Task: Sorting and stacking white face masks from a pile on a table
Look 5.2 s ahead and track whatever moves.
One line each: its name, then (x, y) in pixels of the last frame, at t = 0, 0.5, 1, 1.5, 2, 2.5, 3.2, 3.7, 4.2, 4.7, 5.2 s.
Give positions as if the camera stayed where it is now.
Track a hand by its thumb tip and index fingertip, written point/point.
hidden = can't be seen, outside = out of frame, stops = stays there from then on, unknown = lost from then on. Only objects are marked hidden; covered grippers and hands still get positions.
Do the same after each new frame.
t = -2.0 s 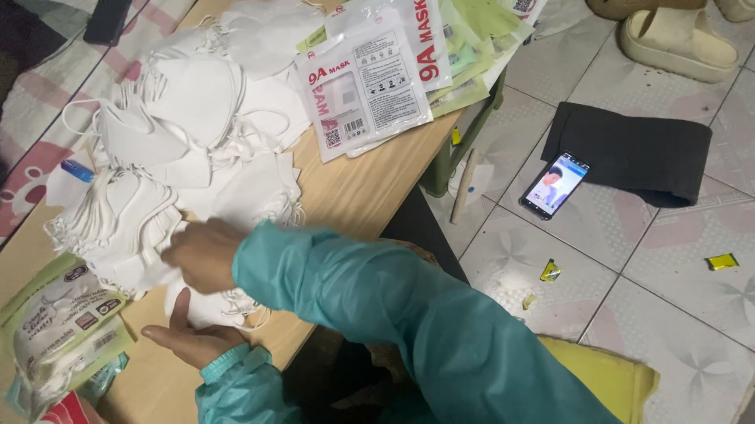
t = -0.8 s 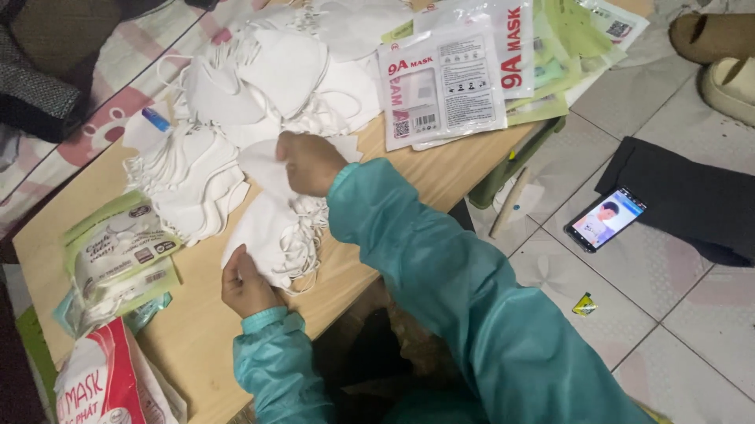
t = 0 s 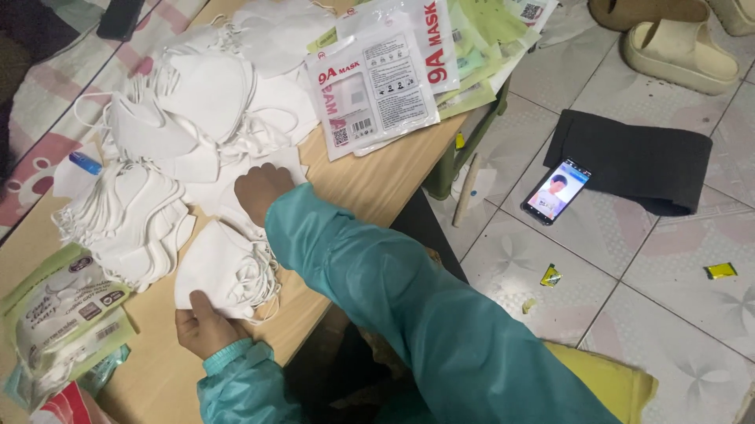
stack of white face masks: (224, 276) (225, 287) (227, 272) (230, 272) (228, 277) (237, 272) (232, 266) (234, 269) (229, 277) (224, 261) (241, 251)
white face mask: (245, 198) (196, 254) (216, 261) (220, 260) hidden hidden hidden hidden hidden hidden hidden
white face mask: hidden hidden hidden (241, 190) (191, 206) (223, 263) (216, 258) (219, 259) hidden hidden hidden
white face mask: hidden hidden hidden hidden hidden hidden hidden (275, 185) (195, 210) (211, 252) (236, 243)
left hand: (194, 297)/(194, 287) (180, 300)/(192, 283) (190, 301)/(190, 298) (203, 299)/(169, 290) (178, 300)/(191, 288) (207, 296)/(204, 295) (200, 293)/(201, 297) (202, 294)/(204, 298) (206, 292)/(202, 292) (206, 264)/(187, 262) (223, 261)/(166, 257)
right hand: (256, 198)/(254, 198) (196, 242)/(170, 234) (239, 211)/(236, 209) (258, 210)/(254, 204) (222, 205)/(210, 201) (234, 219)/(224, 212) (283, 201)/(276, 186) (298, 182)/(294, 178) (221, 213)/(215, 204) (240, 273)/(240, 271) (291, 195)/(290, 192)

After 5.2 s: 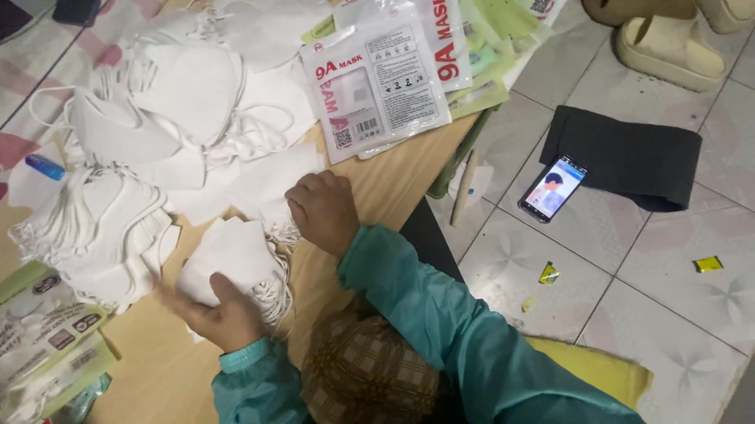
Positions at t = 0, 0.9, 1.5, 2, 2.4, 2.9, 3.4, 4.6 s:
white face mask: (278, 180) (262, 182) (227, 254) (232, 257) (234, 254) hidden hidden hidden
white face mask: hidden hidden (280, 179) (278, 180) (258, 179) (222, 253) (221, 263) (224, 259)
white face mask: hidden hidden hidden hidden hidden (275, 187) (275, 187) (259, 188)
left hand: (215, 278)/(150, 278) (219, 270)/(213, 257) (207, 276)/(208, 262) (220, 271)/(167, 267) (218, 272)/(214, 258) (204, 278)/(213, 281) (206, 279)/(202, 261) (199, 277)/(195, 265)
right hand: (290, 202)/(287, 198) (294, 189)/(279, 184) (261, 227)/(250, 216) (299, 202)/(296, 196) (288, 191)/(277, 185) (241, 289)/(236, 273) (248, 248)/(235, 231) (293, 176)/(288, 171)

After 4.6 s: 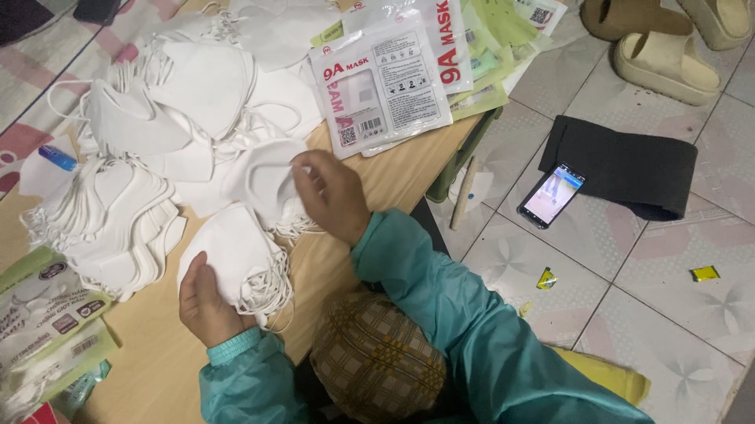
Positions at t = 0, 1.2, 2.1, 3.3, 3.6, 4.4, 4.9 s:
white face mask: (267, 179) (228, 249) hidden hidden hidden hidden hidden
white face mask: hidden (269, 182) (226, 183) (207, 246) (189, 251) hidden hidden
white face mask: hidden hidden hidden (264, 181) (259, 173) (209, 250) (226, 247)
left hand: (204, 266)/(201, 255) (205, 272)/(206, 259) (215, 272)/(188, 255) (202, 270)/(199, 272) (191, 282)/(182, 271) (213, 271)/(197, 255) (221, 278)/(150, 271)
right hand: (299, 169)/(295, 164) (281, 202)/(278, 186) (269, 187)/(264, 189) (303, 199)/(294, 187) (300, 181)/(285, 167) (250, 246)/(234, 234) (301, 197)/(296, 193)

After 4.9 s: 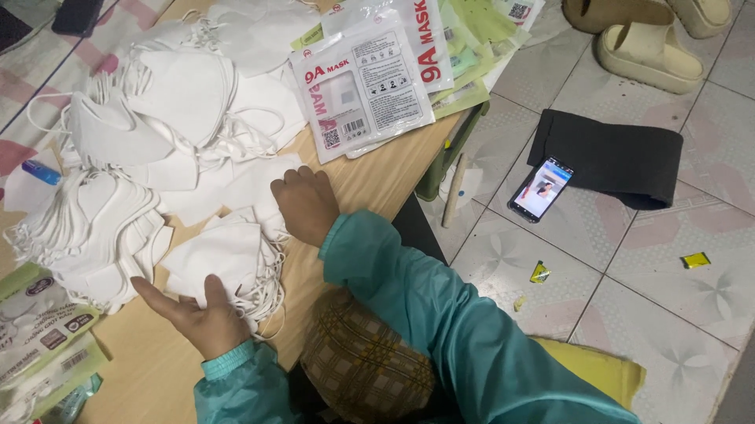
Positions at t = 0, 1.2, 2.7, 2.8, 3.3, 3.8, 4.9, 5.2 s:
white face mask: (262, 188) (205, 251) hidden hidden hidden hidden hidden hidden
white face mask: hidden (272, 185) (207, 251) (207, 249) (212, 254) (210, 255) hidden hidden
white face mask: hidden hidden (272, 185) (272, 185) (265, 187) (265, 191) (207, 256) (207, 258)
left hand: (211, 286)/(139, 282) (195, 281)/(206, 274) (202, 279)/(209, 278) (200, 280)/(204, 280) (196, 285)/(180, 282) (199, 286)/(189, 267) (189, 288)/(199, 276) (188, 288)/(197, 280)
right hand: (291, 201)/(285, 197) (244, 250)/(243, 253) (251, 254)/(242, 255) (240, 251)/(240, 256) (295, 201)/(288, 196) (287, 199)/(291, 163) (263, 198)/(264, 180) (280, 206)/(281, 190)

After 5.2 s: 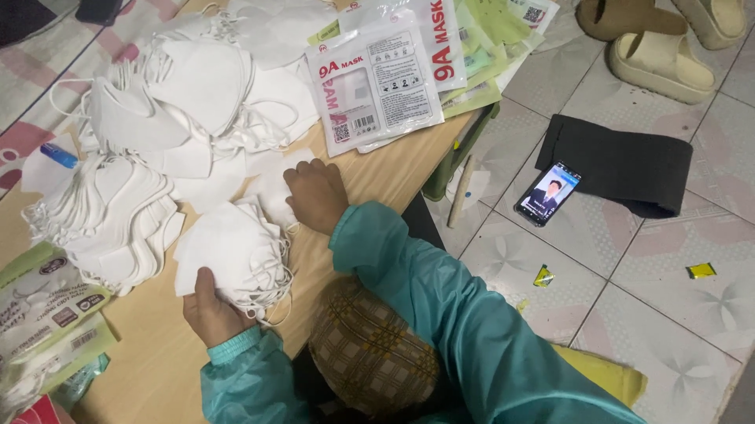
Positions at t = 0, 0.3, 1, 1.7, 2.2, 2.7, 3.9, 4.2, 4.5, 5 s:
stack of white face masks: (234, 253) (236, 251) (236, 257) (238, 250) (238, 261) (228, 275) (274, 197) stops
white face mask: (276, 186) (277, 186) (222, 244) (227, 240) hidden hidden hidden hidden hidden hidden
white face mask: hidden hidden (288, 186) (277, 187) (204, 211) (193, 264) (236, 259) (241, 256) (236, 280) hidden
white face mask: hidden hidden hidden hidden hidden hidden hidden (283, 182) (232, 190) (239, 267)
left hand: (200, 276)/(208, 269) (213, 272)/(201, 265) (215, 269)/(215, 264) (205, 270)/(206, 276) (220, 266)/(195, 258) (182, 291)/(186, 282) (243, 271)/(225, 273) (241, 278)/(193, 288) (222, 296)/(207, 284) (221, 291)/(241, 301)
right hand: (290, 200)/(292, 185) (306, 202)/(295, 190) (254, 232)/(249, 237) (294, 195)/(291, 193) (245, 208)/(231, 204) (233, 245)/(218, 234) (268, 205)/(262, 170) (291, 186)/(289, 177) (246, 209)/(236, 204) (235, 310)/(243, 305)

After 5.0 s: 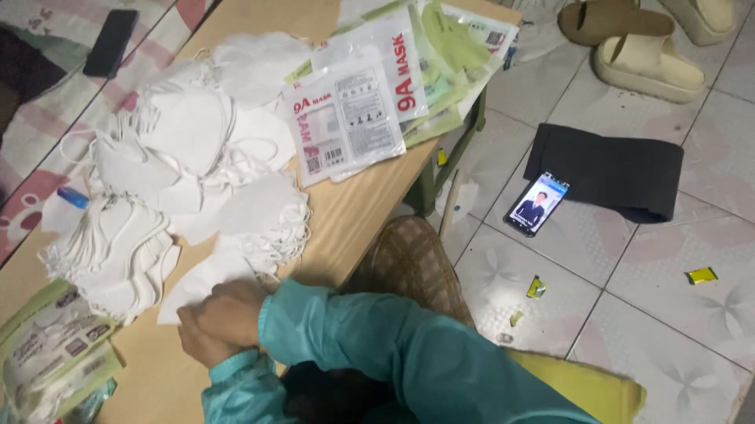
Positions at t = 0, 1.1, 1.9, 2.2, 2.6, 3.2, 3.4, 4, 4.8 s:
white face mask: (206, 286) (208, 290) (225, 292) (219, 296) hidden hidden hidden hidden hidden
white face mask: (267, 206) (245, 204) (243, 202) (220, 227) (201, 299) (217, 298) (215, 299) hidden hidden
white face mask: hidden hidden hidden hidden (221, 210) (235, 197) (209, 206) (211, 302) hidden
white face mask: hidden hidden hidden hidden hidden hidden hidden (241, 204) (196, 266)
left hand: (194, 309)/(214, 317) (209, 300)/(130, 321) (211, 304)/(201, 293) (199, 306)/(200, 296) (205, 314)/(199, 306) (198, 323)/(158, 316) (199, 322)/(194, 304) (204, 316)/(192, 311) (167, 328)/(197, 300)
right hand: (196, 327)/(207, 322) (272, 238)/(255, 215) (252, 233)/(250, 219) (230, 247)/(225, 236) (203, 311)/(197, 303) (255, 225)/(257, 223) (240, 226)/(236, 223) (230, 261)/(228, 254) (227, 287)/(216, 280)

